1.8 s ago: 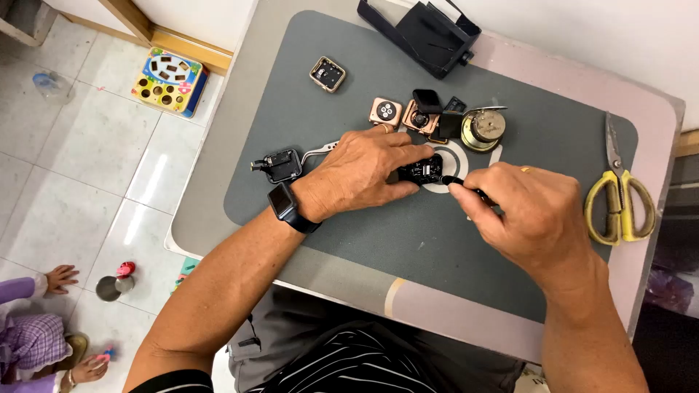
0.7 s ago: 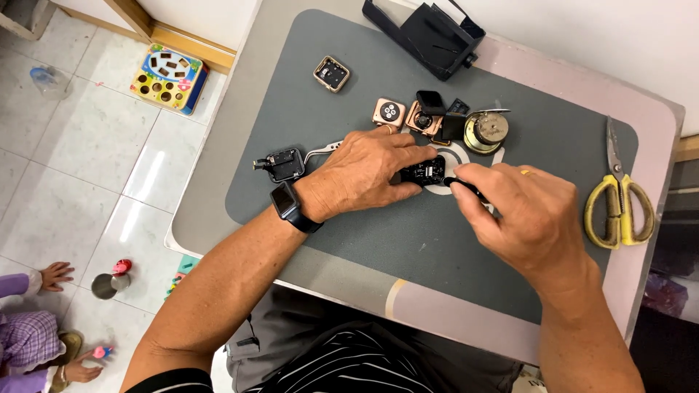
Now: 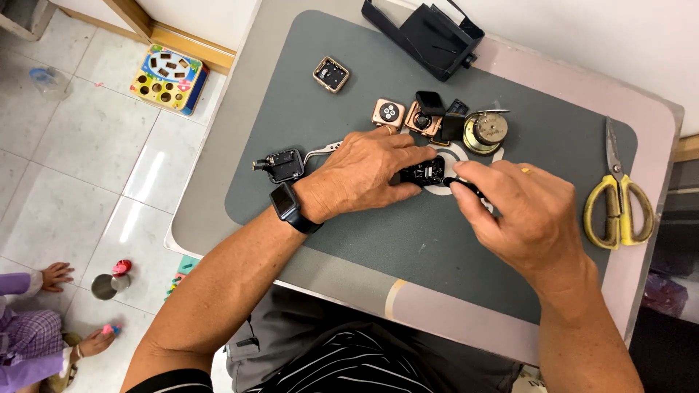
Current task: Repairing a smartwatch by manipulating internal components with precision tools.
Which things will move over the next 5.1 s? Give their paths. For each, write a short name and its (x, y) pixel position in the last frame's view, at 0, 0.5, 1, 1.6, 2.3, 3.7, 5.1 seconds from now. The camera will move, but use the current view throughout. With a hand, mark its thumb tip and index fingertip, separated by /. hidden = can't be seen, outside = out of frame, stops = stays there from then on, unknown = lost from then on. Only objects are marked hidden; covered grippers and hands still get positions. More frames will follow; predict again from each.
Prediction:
right hand: (459, 177)/(463, 169) (458, 184)/(449, 172) (464, 186)/(452, 172) (468, 177)/(461, 164) (468, 177)/(458, 175) (466, 176)/(465, 172) (469, 176)/(462, 170)

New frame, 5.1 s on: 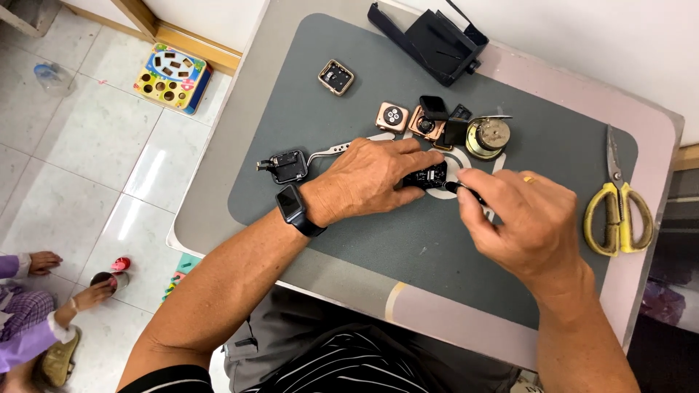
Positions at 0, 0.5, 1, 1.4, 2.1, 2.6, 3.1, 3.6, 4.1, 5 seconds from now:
black precision screwdriver: (477, 196) (476, 196) (479, 194) (477, 194) (478, 194) (477, 195) (456, 199) (452, 199) (459, 205) (457, 208)
right hand: (470, 179)/(464, 174) (470, 183)/(464, 173) (475, 179)/(468, 174) (468, 183)/(466, 171) (472, 182)/(466, 170) (474, 181)/(464, 172) (458, 198)/(450, 202) (453, 198)/(449, 186) (440, 203)/(458, 180) (459, 199)/(451, 188)

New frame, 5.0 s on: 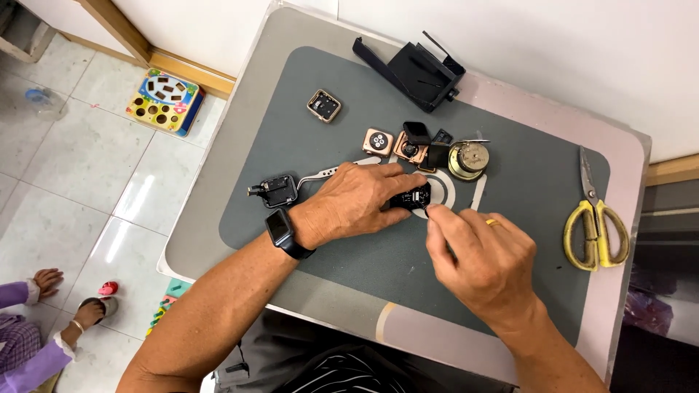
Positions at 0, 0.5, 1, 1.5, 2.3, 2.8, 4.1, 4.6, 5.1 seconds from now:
open black smartwatch body: (414, 196) (414, 196) (414, 196) (413, 196) (413, 196) (412, 198) (404, 207) stops
black precision screwdriver: (440, 229) (440, 232) (446, 232) (439, 232) (439, 226) (461, 226) (462, 228) (459, 211) (460, 216)
right hand: (443, 221)/(434, 210) (442, 224)/(433, 215) (441, 215)/(446, 227) (435, 221)/(429, 213) (441, 216)/(435, 203) (458, 210)/(462, 203) (470, 226)/(479, 218) (448, 201)/(457, 186) (453, 208)/(468, 184)

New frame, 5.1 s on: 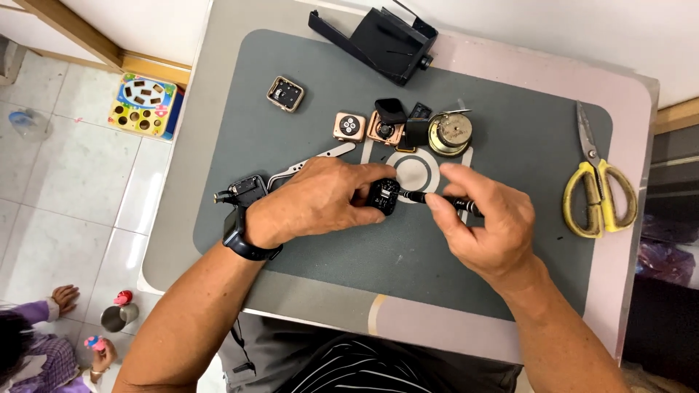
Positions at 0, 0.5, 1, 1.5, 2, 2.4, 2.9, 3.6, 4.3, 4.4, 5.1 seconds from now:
open black smartwatch body: (383, 195) (382, 197) (382, 196) (381, 197) (382, 197) (382, 197) (382, 197) (381, 198) (387, 202) (428, 211) (480, 215)
black precision screwdriver: (441, 201) (437, 204) (440, 203) (439, 203) (442, 202) (440, 204) (442, 202) (441, 204) (447, 213) (491, 224) (550, 238)
left hand: (379, 215)/(396, 169) (379, 217)/(396, 170) (379, 217)/(396, 172) (379, 217)/(395, 172) (378, 215)/(395, 171) (379, 217)/(394, 173) (379, 219)/(394, 175) (378, 217)/(393, 174) (382, 226)/(405, 179) (421, 230)/(441, 207) (472, 235)/(479, 217)
right hand: (434, 192)/(445, 166) (425, 203)/(435, 169) (432, 197)/(445, 167) (435, 199)/(445, 158) (435, 202)/(447, 163) (429, 201)/(440, 167) (431, 202)/(439, 166) (426, 204)/(429, 171) (435, 209)/(440, 185) (486, 220)/(499, 198) (552, 231)/(570, 212)

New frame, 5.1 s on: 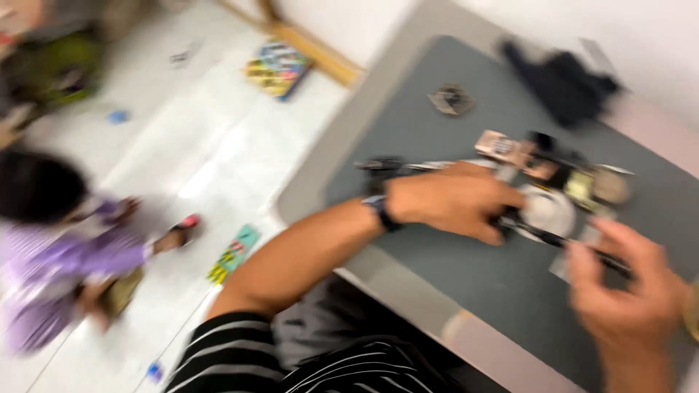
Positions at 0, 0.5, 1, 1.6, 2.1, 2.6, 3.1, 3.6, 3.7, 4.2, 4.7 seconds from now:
open black smartwatch body: (506, 219) (415, 203) stops
black precision screwdriver: (576, 248) (473, 216) stops
left hand: (496, 239)/(505, 221) (408, 222)/(429, 185) stops
right hand: (577, 242)/(598, 222) (467, 207)/(469, 190) (471, 203)/(472, 192) (473, 199)/(474, 186) (470, 203)/(473, 180) (479, 199)/(480, 182) (468, 200)/(481, 173) (467, 203)/(474, 179) (469, 201)/(475, 185) (477, 201)/(484, 172) (475, 202)/(479, 183)

